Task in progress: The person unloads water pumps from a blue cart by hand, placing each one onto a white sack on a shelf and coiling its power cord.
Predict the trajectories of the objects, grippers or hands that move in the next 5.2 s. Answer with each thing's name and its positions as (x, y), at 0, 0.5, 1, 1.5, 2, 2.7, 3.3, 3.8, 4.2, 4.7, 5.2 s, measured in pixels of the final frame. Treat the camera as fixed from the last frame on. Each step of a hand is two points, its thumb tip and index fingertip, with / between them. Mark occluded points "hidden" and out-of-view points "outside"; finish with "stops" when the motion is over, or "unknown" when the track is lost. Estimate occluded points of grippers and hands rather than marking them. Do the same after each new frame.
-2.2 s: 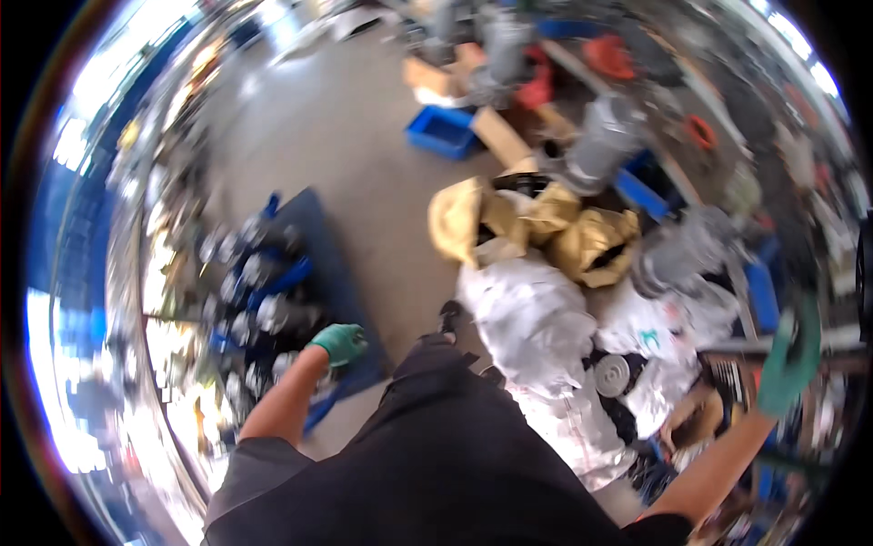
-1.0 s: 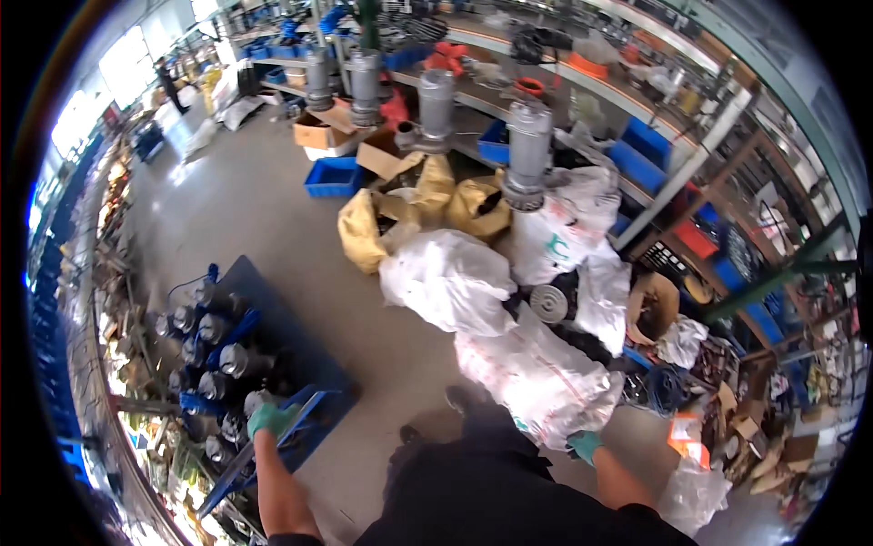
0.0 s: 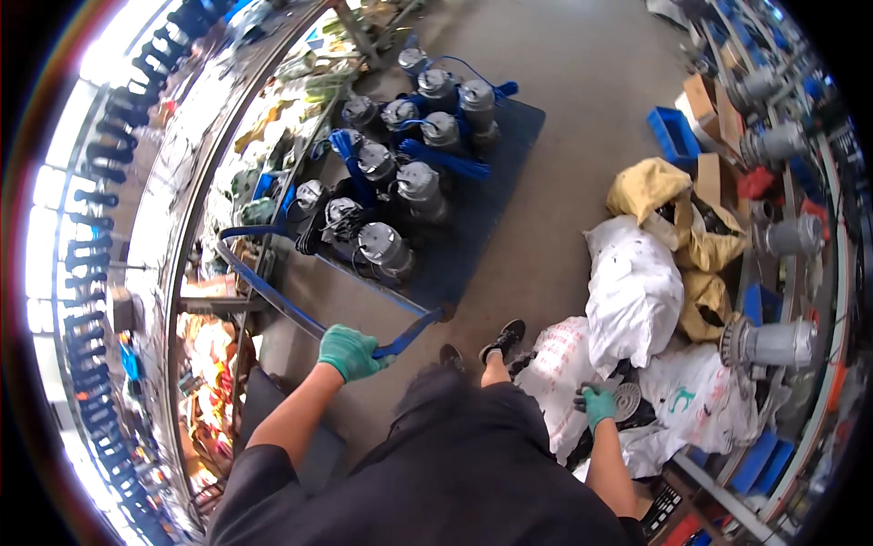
blue platform cart: (430, 218) (394, 208) (386, 195) (396, 207) (388, 207) (391, 198) (395, 196) (409, 210) stops
grey water pump: (385, 250) (385, 250) (385, 250) (385, 250) (385, 250) (385, 250) (385, 250) (385, 250) (345, 237) (349, 243) (377, 217)
coiled black power cord: hidden hidden hidden hidden hidden (393, 223) (393, 223) (393, 223) (393, 223) (393, 223) (413, 206)
left hand: (390, 360)/(362, 357) (359, 348)/(348, 351) (350, 345)/(339, 350) (351, 335)/(341, 345) (293, 318)/(248, 315) (227, 277)/(201, 271) (226, 258)/(200, 250) (296, 242)/(284, 232) (324, 254)/(320, 262) (342, 253)/(341, 270) (351, 249)/(348, 253)
right hand: (584, 389)/(580, 384) (589, 327)/(583, 325) (567, 264)/(563, 263) (528, 269)/(524, 273) (350, 401)/(368, 389) (405, 297)/(408, 291) (591, 328)/(589, 330) (584, 307)/(580, 310) (587, 382)/(584, 384) (565, 349)/(562, 351) (529, 297)/(529, 299)

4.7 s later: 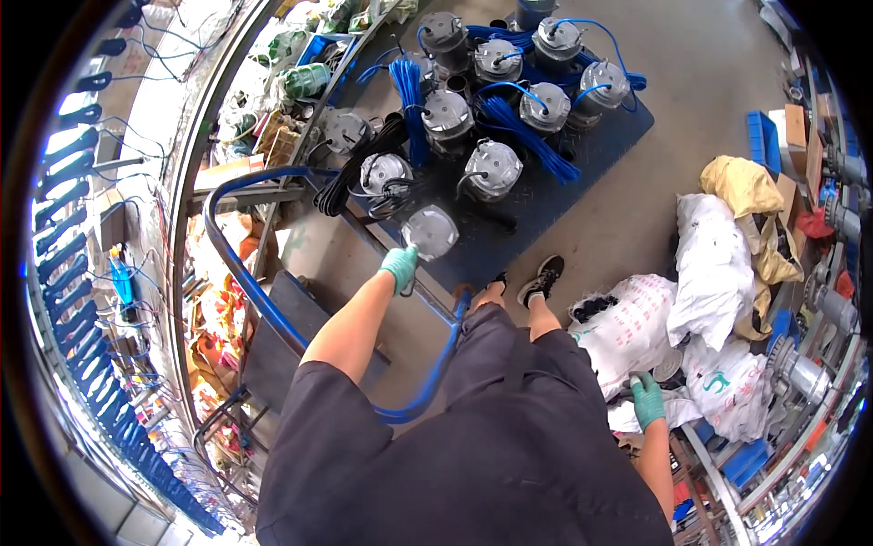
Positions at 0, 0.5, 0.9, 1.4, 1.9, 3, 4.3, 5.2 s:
grey water pump: (430, 233) (491, 281) (694, 422) (695, 412) (689, 479) (705, 481) (733, 477) (709, 480)
coiled black power cord: (488, 214) (526, 245) (691, 368) (684, 368) (624, 482) (639, 476) (675, 483) (726, 477)
left hand: (422, 246)/(422, 262) (464, 322)/(457, 315) (644, 441)/(602, 456) (708, 509)/(692, 502) (721, 524)/(711, 515) (733, 521)/(729, 514) (743, 485)/(743, 472) (737, 468)/(748, 474)
right hand: (633, 380)/(629, 376) (617, 332)/(615, 326) (600, 327)/(585, 322) (681, 378)/(679, 360) (677, 458)/(686, 447) (677, 461)/(680, 452) (682, 475)/(676, 479) (713, 510)/(720, 511)

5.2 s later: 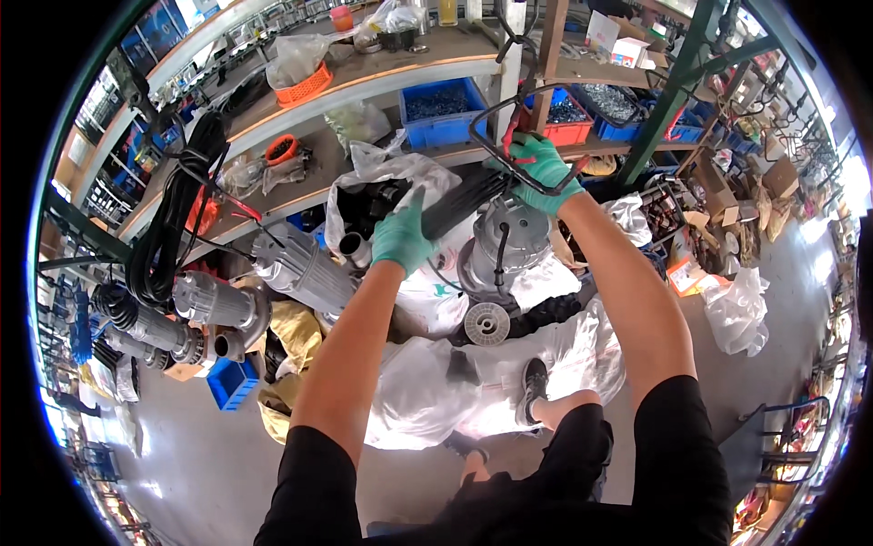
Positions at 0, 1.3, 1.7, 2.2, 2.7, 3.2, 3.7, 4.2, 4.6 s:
coiled black power cord: (461, 201) (492, 477) (540, 488) (558, 494) (537, 483) (563, 473) (522, 447) (527, 424) (490, 400)
left hand: (438, 239)/(420, 201) (438, 512)/(437, 499) (494, 517)/(493, 504) (525, 515)/(514, 503) (534, 494)/(538, 494) (513, 489)/(527, 456) (503, 467)/(504, 461) (492, 448)/(494, 418) (448, 398)/(451, 383)
right hand: (507, 182)/(492, 163) (515, 429)/(487, 442) (511, 475)/(513, 466) (541, 492)/(543, 476) (560, 475)/(546, 461) (566, 480)/(562, 480) (552, 445)/(536, 426) (561, 435)/(550, 415) (547, 407)/(534, 382)

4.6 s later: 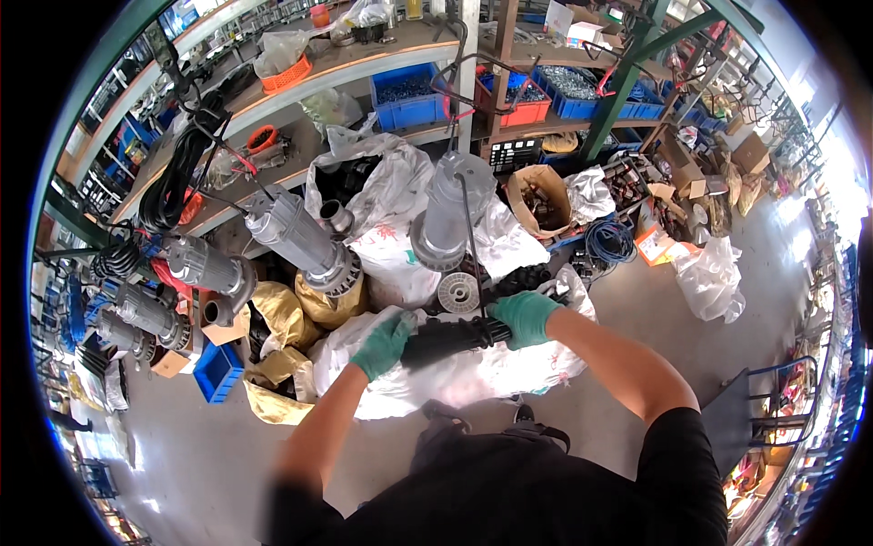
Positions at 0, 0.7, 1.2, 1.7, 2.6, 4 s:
blue platform cart: (416, 532) (416, 532) (416, 532) (416, 532) (416, 532) outside
coiled black power cord: (457, 336) (454, 298) (464, 147) (423, 77) hidden hidden
left hand: (416, 331)/(420, 321) (435, 262)/(427, 242) (439, 128)/(437, 115) (394, 127)/(392, 108) (494, 545)/(489, 544) outside
right hand: (513, 342)/(498, 320) (498, 300)/(491, 276) (535, 127)/(524, 77) (471, 80)/(471, 66) (555, 224)/(539, 208) outside

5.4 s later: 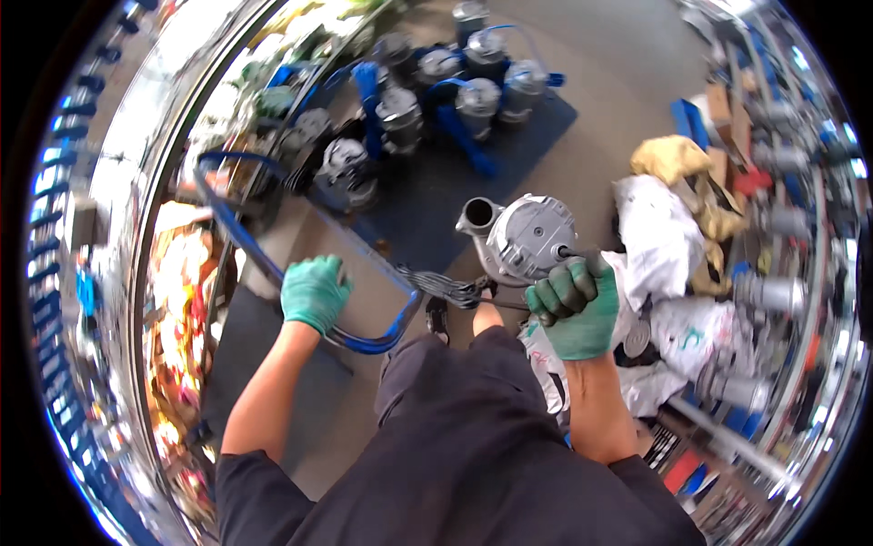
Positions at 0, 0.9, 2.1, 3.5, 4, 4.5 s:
blue platform cart: (430, 177) (532, 313) stops
grey water pump: (525, 239) outside (686, 511) (695, 476) (683, 469) (683, 469)
coiled black power cord: (443, 287) (519, 423) (654, 468) (656, 456) (624, 445) (587, 469)
left hand: (351, 281)/(342, 278) (565, 398)/(579, 379) (662, 467)/(668, 465) (652, 463)/(659, 451) (615, 454)/(629, 445) (563, 495)/(580, 493)
right hand: (596, 247)/(592, 298) outside (702, 538)/(683, 538) (690, 517)/(680, 515) (689, 500)/(692, 495) (579, 505)/(573, 488)

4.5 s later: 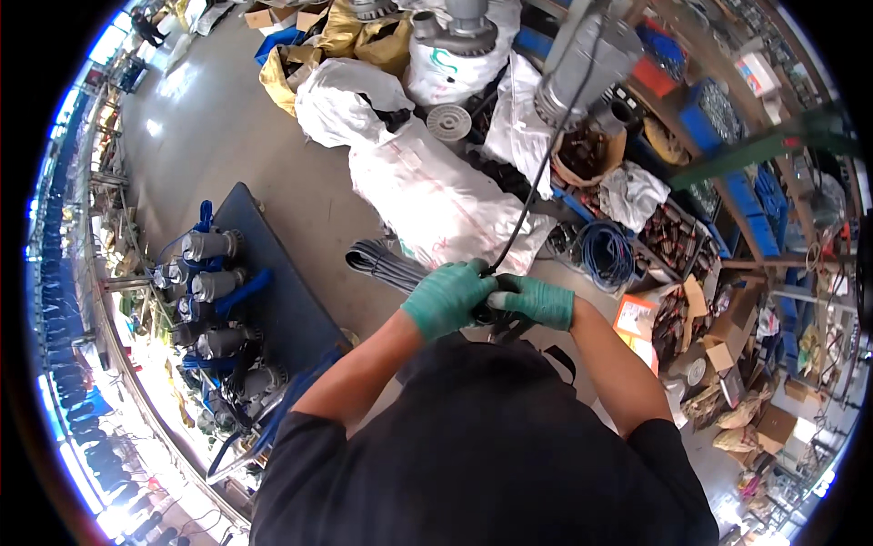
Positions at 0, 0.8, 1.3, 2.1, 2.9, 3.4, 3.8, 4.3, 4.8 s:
coiled black power cord: (430, 281) (525, 355) (560, 375) (535, 344) (517, 275) (530, 252) (600, 228) (610, 192) (606, 163)
left hand: (481, 315)/(493, 286) (472, 283)/(456, 309) (549, 342)/(546, 335) (546, 368)/(540, 347) (499, 289)/(500, 272) (546, 257)/(531, 249) (563, 227)/(567, 203) (598, 217)/(598, 182) (601, 173)/(584, 167)
right hand: (491, 302)/(483, 294) (599, 393)/(585, 364) (605, 402)/(593, 367) (559, 371)/(572, 335) (561, 297)/(560, 263) (581, 269)/(571, 233) (627, 245)/(609, 244) (631, 233)/(612, 183) (624, 189)/(620, 132)

